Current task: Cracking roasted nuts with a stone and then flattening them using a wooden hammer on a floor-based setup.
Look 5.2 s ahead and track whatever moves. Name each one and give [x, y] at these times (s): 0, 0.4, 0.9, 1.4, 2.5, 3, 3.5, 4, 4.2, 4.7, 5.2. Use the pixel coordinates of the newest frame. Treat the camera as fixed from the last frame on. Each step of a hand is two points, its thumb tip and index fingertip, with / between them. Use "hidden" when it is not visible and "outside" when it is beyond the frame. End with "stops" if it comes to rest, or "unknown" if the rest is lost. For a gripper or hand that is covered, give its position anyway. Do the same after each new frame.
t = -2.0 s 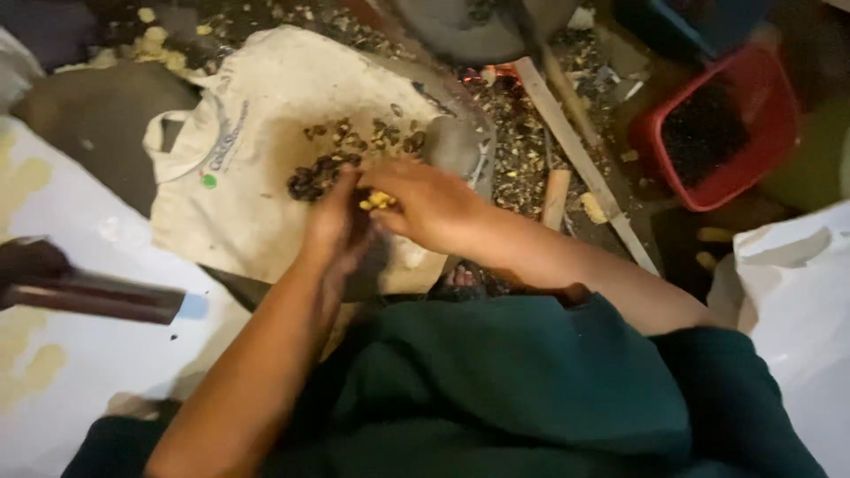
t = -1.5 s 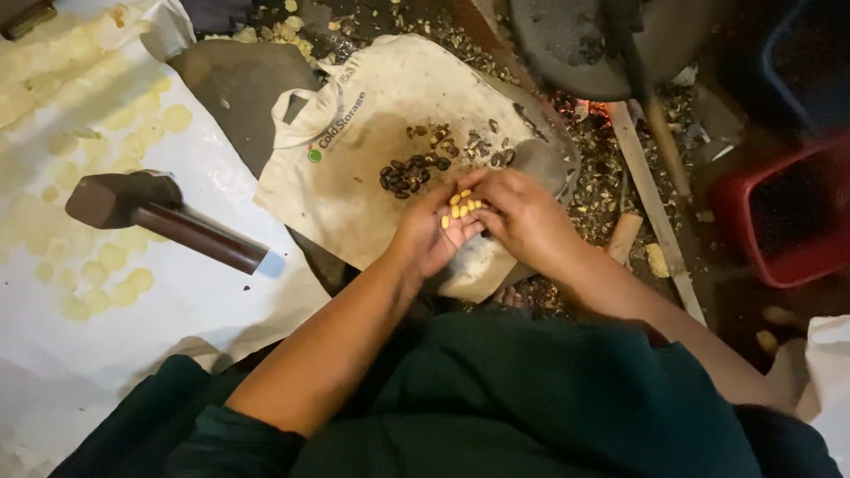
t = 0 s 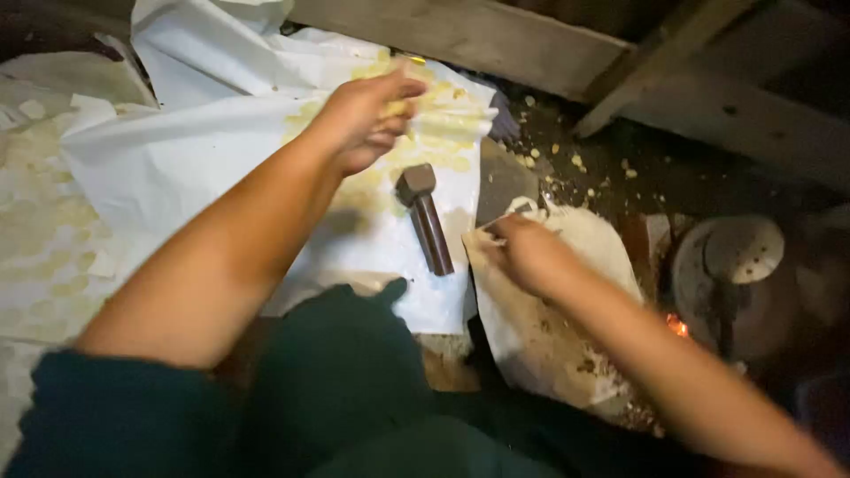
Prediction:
dark brown hammer: [424, 212] [437, 187] [596, 105] [493, 143] [475, 129] [545, 100] [484, 182] [478, 184] [519, 118] [460, 184] [461, 169]
cream Cold Storage cloth bag: [558, 305] [490, 211] stops
handful of yellow nut kernels: [390, 110] hidden hidden hidden hidden [279, 128] [279, 128] [279, 128] [279, 128] hidden hidden
left hand: [399, 75]/[420, 94] [372, 131]/[380, 122] [425, 159]/[425, 156] [375, 158]/[380, 147] [369, 166]/[362, 155] [447, 177]/[449, 174] [363, 159]/[360, 145] [400, 173]/[401, 166] [417, 172]/[418, 166] [387, 181]/[369, 139] [349, 150]/[350, 136]
right hand: [485, 252]/[492, 227] [428, 205]/[454, 186] [541, 145]/[548, 138] [475, 165]/[500, 153] [463, 152]/[486, 137] [533, 127]/[550, 132] [476, 194]/[500, 180] [472, 191]/[493, 177] [508, 147]/[523, 138] [460, 200]/[487, 175] [463, 178]/[491, 156]

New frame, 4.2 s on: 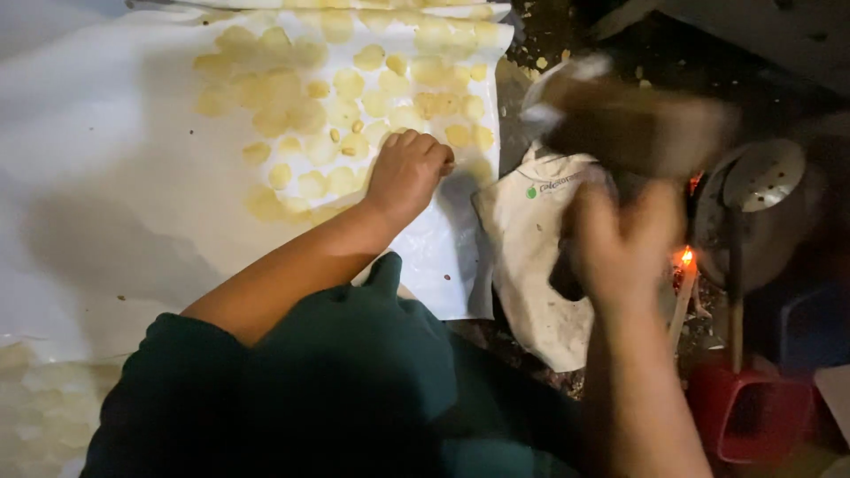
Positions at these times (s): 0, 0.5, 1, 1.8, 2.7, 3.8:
dark brown hammer: [624, 157] [493, 186] [496, 168] [625, 161] [541, 142] [523, 138]
left hand: [445, 166]/[448, 160] [412, 173]/[398, 120] [370, 127]/[373, 111] [434, 166]/[454, 133] [420, 174]/[421, 166] [389, 169]/[393, 139]
right hand: [587, 177]/[599, 167] [485, 202]/[517, 178] [489, 177]/[521, 156] [550, 177]/[568, 165] [518, 170]/[537, 157] [498, 173]/[521, 164]

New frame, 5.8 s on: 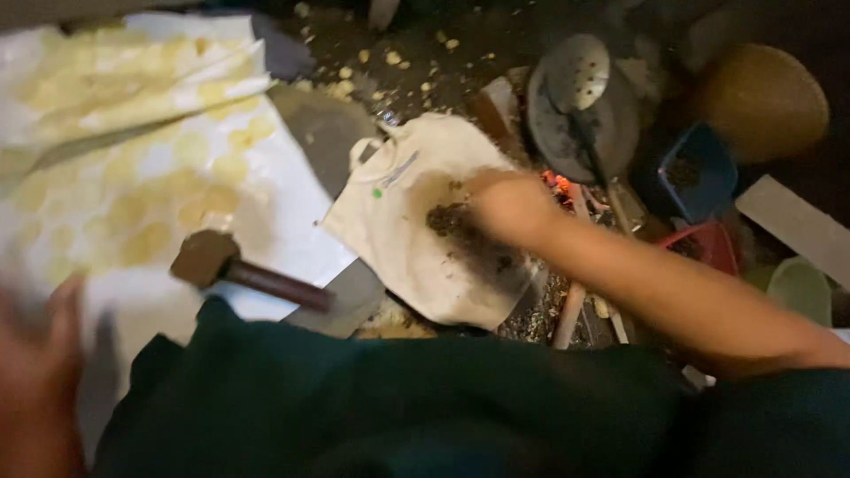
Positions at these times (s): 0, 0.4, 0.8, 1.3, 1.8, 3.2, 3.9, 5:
round grey stone: [538, 182] [538, 182] [538, 182] [538, 182] [538, 182] [538, 182] [520, 177] [484, 177]
long-handled perforated metal ladle: [587, 139] [623, 124] [679, 110] [642, 109] [626, 99] [578, 116] stops
handful of dark roasted nuts: [449, 220] [449, 220] [449, 220] [449, 220] [449, 220] [449, 220] [445, 176] [435, 173]
left hand: [134, 285]/[42, 243] [313, 302]/[281, 219] [381, 327]/[381, 255] [387, 320]/[388, 253] [373, 323]/[371, 256] [454, 314]/[456, 258] [471, 162]/[471, 154] [456, 168]/[451, 149]
right hand: [486, 205]/[481, 196] [622, 189]/[618, 197] [674, 176]/[690, 143] [646, 169]/[639, 156] [641, 169]/[652, 149] [488, 167]/[481, 150] [526, 178]/[533, 150] [489, 174]/[499, 150]

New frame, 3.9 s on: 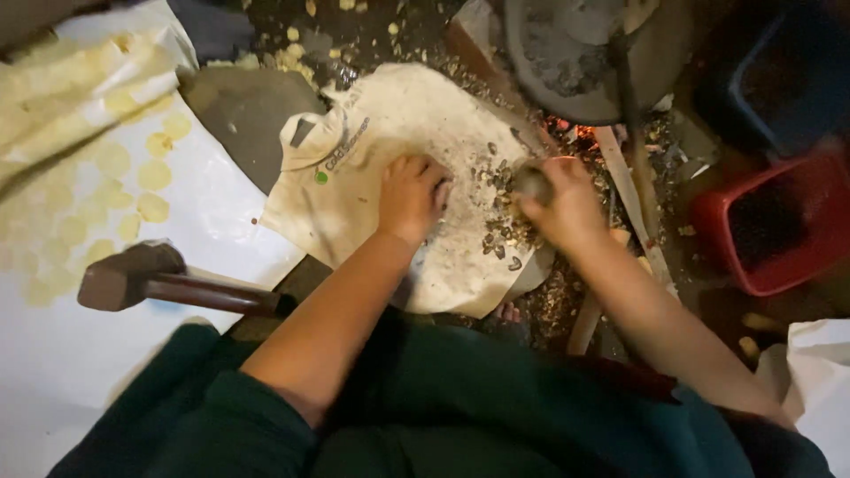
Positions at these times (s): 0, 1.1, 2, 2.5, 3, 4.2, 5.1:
round grey stone: [533, 185] [467, 188] [448, 212] [444, 174] [451, 174] [449, 169] [449, 160]
handful of dark roasted nuts: [433, 190] [418, 187] [427, 198] [419, 187] [416, 183] [413, 173] [411, 173]
left hand: [447, 184]/[446, 175] [427, 194]/[419, 171] [433, 201]/[428, 192] [420, 192]/[419, 175] [419, 187]/[416, 175] [421, 193]/[425, 170] [412, 183]/[409, 165]
right hand: [521, 202]/[531, 164] [472, 198]/[489, 163] [464, 223]/[465, 185] [457, 186]/[463, 148] [455, 183]/[472, 150] [459, 184]/[472, 150] [460, 180]/[472, 143]

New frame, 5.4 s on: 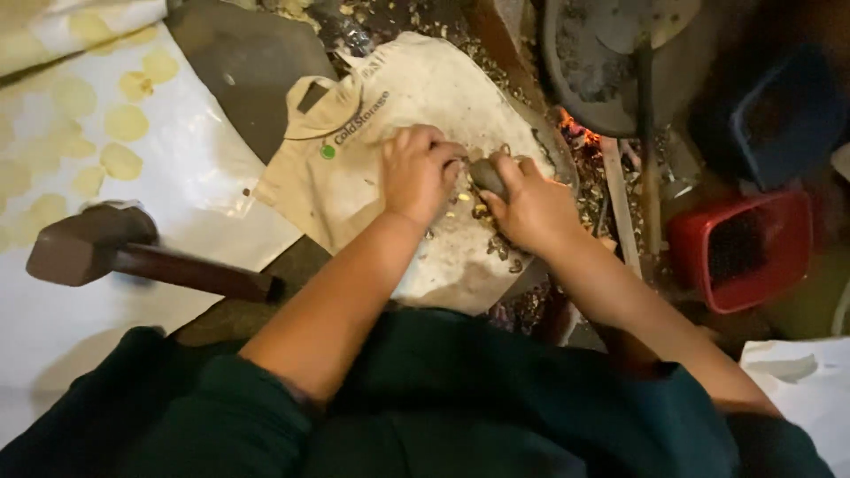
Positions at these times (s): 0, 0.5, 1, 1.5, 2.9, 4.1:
round grey stone: [489, 177] [506, 144] [503, 143] [497, 144] [499, 153] [628, 201]
handful of dark roasted nuts: [452, 161] [452, 152] [448, 150] [437, 152] [450, 147] [484, 149]
left hand: [456, 163]/[463, 149] [450, 161]/[454, 141] [458, 166]/[456, 143] [446, 158]/[448, 145] [446, 158]/[455, 125] [478, 142]/[484, 133]
right hand: [486, 191]/[497, 154] [498, 156]/[513, 117] [495, 174]/[512, 139] [494, 162]/[518, 126] [492, 181]/[507, 142] [538, 207]/[552, 174]

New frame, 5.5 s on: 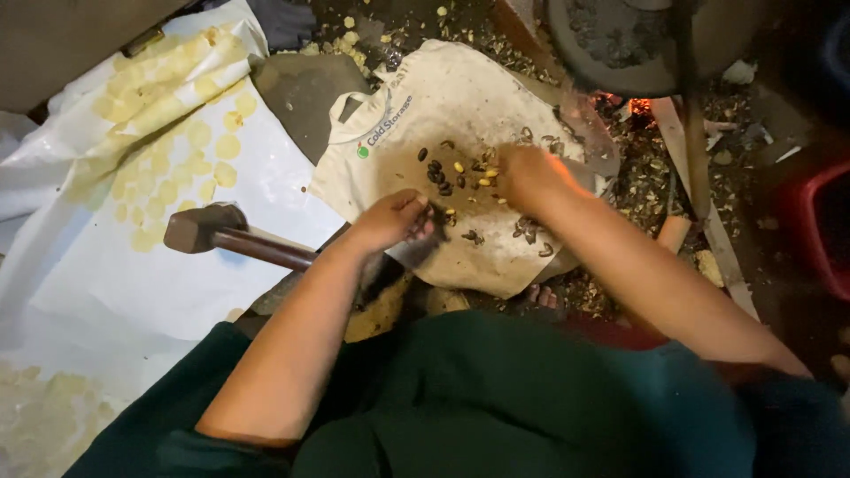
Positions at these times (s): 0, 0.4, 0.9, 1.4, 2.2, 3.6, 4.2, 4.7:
dark brown hammer: [228, 238] [228, 238] [228, 238] [228, 238] [228, 238] [257, 284] [247, 205] [247, 223]
handful of yellow nut kernels: [485, 175] [485, 175] [499, 175] [495, 158] [421, 201] hidden hidden hidden
left hand: [426, 198]/[430, 213] [447, 203]/[450, 183] [441, 219]/[447, 208] [453, 222]/[449, 218] [422, 172]/[433, 183] [199, 304]/[199, 295] [196, 273]/[185, 267] [191, 275]/[184, 270]
right hand: [513, 178]/[506, 172] [507, 203]/[507, 191] [495, 180]/[494, 167] [489, 169]/[485, 154] [478, 188]/[479, 173] [263, 306]/[269, 276] [240, 237]/[247, 209] [237, 242]/[235, 207]

